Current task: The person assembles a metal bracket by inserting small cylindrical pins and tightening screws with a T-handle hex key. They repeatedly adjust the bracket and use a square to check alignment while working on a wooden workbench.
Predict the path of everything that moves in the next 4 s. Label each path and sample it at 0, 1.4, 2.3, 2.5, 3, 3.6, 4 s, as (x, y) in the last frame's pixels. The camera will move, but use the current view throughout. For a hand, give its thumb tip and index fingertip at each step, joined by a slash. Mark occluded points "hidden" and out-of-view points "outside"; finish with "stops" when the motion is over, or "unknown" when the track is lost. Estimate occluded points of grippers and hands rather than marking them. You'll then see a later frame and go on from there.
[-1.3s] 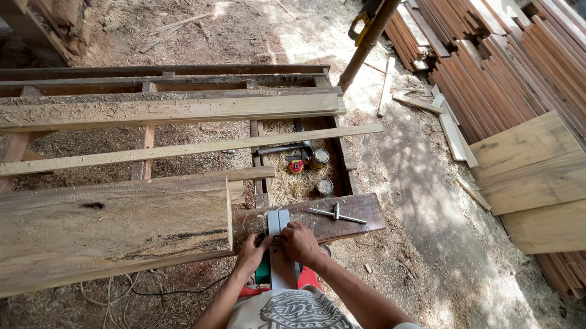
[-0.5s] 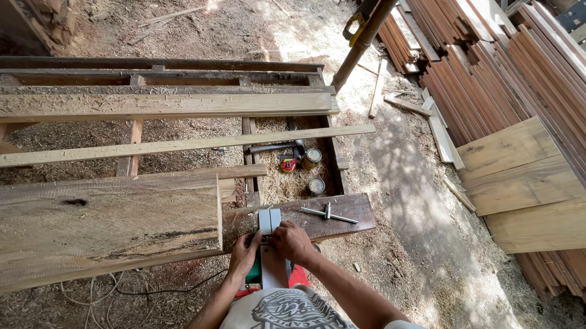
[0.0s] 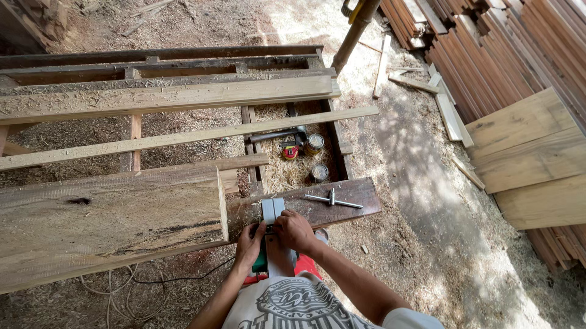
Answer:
green electric planer with silver sole: (277, 239) (274, 238) (287, 238) (289, 240) stops
left hand: (265, 224)/(260, 225) (261, 221)/(261, 221) (273, 222)/(275, 219) (274, 223)/(275, 221) (275, 228)/(273, 224) stops
right hand: (277, 230)/(278, 228) (276, 229)/(280, 225) (285, 229)/(287, 225) (287, 230)/(289, 225) (286, 232)/(292, 226) (288, 237)/(291, 229) (287, 236)/(293, 231)

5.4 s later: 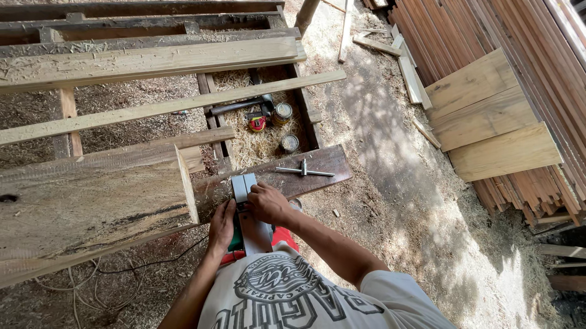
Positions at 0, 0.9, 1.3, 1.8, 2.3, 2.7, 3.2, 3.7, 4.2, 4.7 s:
green electric planer with silver sole: (251, 217) (251, 213) (248, 209) (250, 209) (248, 212) (242, 213) (242, 213) (242, 213) (239, 213) (233, 221)
small dark bolt: hidden hidden hidden hidden hidden (241, 198) (181, 198) (104, 198) hidden hidden
left hand: (231, 203)/(239, 204) (239, 212)/(225, 198) (251, 218)/(240, 205) (252, 217)/(244, 208) (245, 212)/(239, 206) (235, 207)/(236, 202) (132, 190)/(126, 188) (117, 204)/(106, 199) (226, 208)/(227, 205) (220, 215)/(220, 208)
right hand: (249, 207)/(252, 202) (247, 205)/(248, 200) (250, 203)/(253, 198) (250, 201)/(256, 197) (248, 203)/(256, 200) (245, 199)/(243, 196) (230, 191)/(229, 187) (256, 191)/(257, 191) (246, 211)/(244, 202) (236, 212)/(238, 207)

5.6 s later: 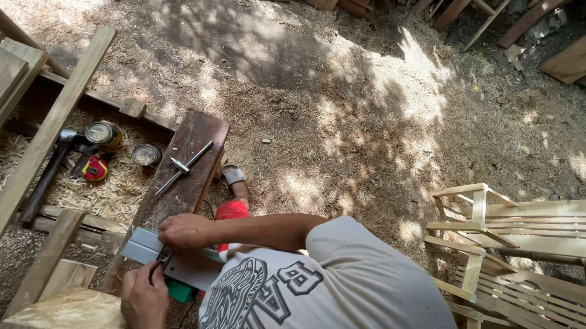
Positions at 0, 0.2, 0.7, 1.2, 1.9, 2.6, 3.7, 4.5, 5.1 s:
green electric planer with silver sole: (174, 260) (173, 258) (171, 256) (172, 256) (178, 249) (179, 248) (183, 243) (176, 251) (174, 262)
left hand: (160, 268)/(157, 262) (155, 266)/(152, 262) (157, 264)/(152, 262) (158, 265)/(147, 265) (171, 273)/(152, 272) (186, 268)/(160, 264) (192, 261)/(161, 257) (190, 265)/(159, 263) (187, 280)/(160, 273)
right hand: (171, 250)/(168, 242) (179, 249)/(171, 244) (175, 247)/(172, 241) (171, 232)/(171, 223) (180, 227)/(181, 226) (183, 225)/(188, 224) (184, 221)/(184, 223) (191, 242)/(177, 231) (185, 248)/(175, 240)

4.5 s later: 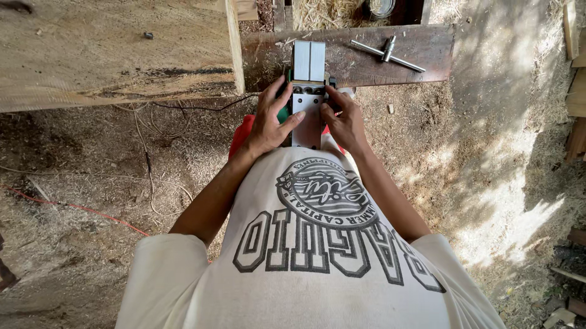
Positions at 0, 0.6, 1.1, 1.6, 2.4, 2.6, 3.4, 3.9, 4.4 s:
green electric planer with silver sole: (308, 95) (298, 98) (284, 85) (286, 88) (295, 95) (300, 93) (305, 92) stops
dark slotted metal blade plate: (309, 90) (304, 88) (301, 86) (292, 80) (301, 87) (304, 86) (172, 51) (165, 53) (165, 53)
left hand: (302, 116)/(290, 84) (290, 121)/(285, 91) (268, 90)/(255, 57) (271, 72)/(261, 70) (280, 86)/(275, 76) (287, 86)/(279, 80) (153, 65)/(148, 58) (210, 77)/(209, 77) (290, 90)/(287, 88)
right hand: (324, 106)/(326, 86) (314, 103)/(314, 87) (305, 95)/(303, 76) (310, 97)/(306, 79) (310, 90)/(314, 82) (314, 87)/(315, 79) (332, 67)/(331, 73) (337, 83)/(337, 83) (331, 84)/(330, 72)

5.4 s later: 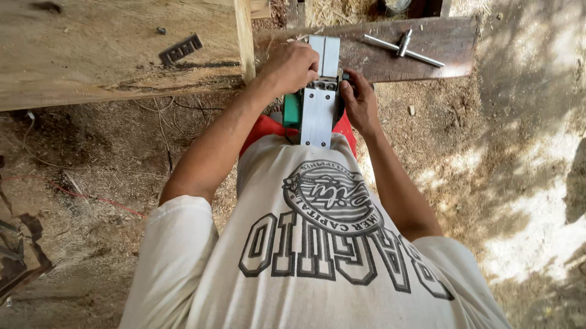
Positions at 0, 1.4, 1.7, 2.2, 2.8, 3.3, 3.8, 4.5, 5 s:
left hand: (314, 74)/(309, 72) (301, 91)/(298, 85) (300, 91)/(296, 86) (310, 93)/(305, 86) (310, 82)/(314, 80) (309, 71)/(316, 67) (313, 69)/(315, 67) (312, 76)/(317, 70) (310, 73)/(299, 57)
right hand: (344, 81)/(344, 69) (349, 74)/(347, 77) (349, 81)/(348, 75) (348, 83)/(347, 74) (335, 80)/(344, 78) (335, 74)/(344, 73) (335, 73)/(342, 71) (331, 77)/(340, 75) (348, 77)/(347, 60)

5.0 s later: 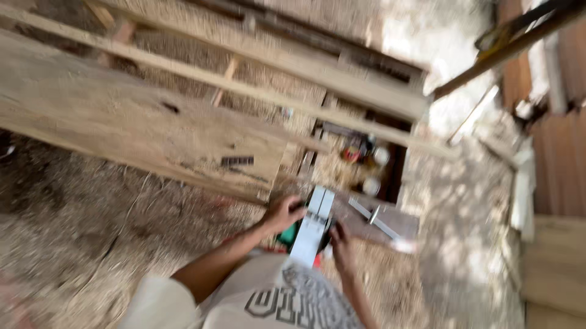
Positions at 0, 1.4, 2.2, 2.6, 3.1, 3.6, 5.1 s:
green electric planer with silver sole: (311, 225) (313, 228) (317, 229) (320, 230) (319, 227) (316, 223) (321, 233)
metal T-handle socket wrench: (374, 218) (371, 222) (336, 224) (339, 220) (336, 219) (337, 220) (331, 214)
left hand: (307, 210)/(301, 197) (309, 217)/(308, 209) (319, 222)/(310, 211) (323, 221)/(312, 208) (327, 222)/(315, 189) (320, 207)/(316, 191) (331, 228)/(317, 198)
right hand: (331, 223)/(332, 213) (364, 221)/(365, 215) (335, 222)/(338, 224) (332, 222)/(338, 221) (324, 217)/(338, 220) (327, 230)/(314, 217) (327, 215)/(331, 216)

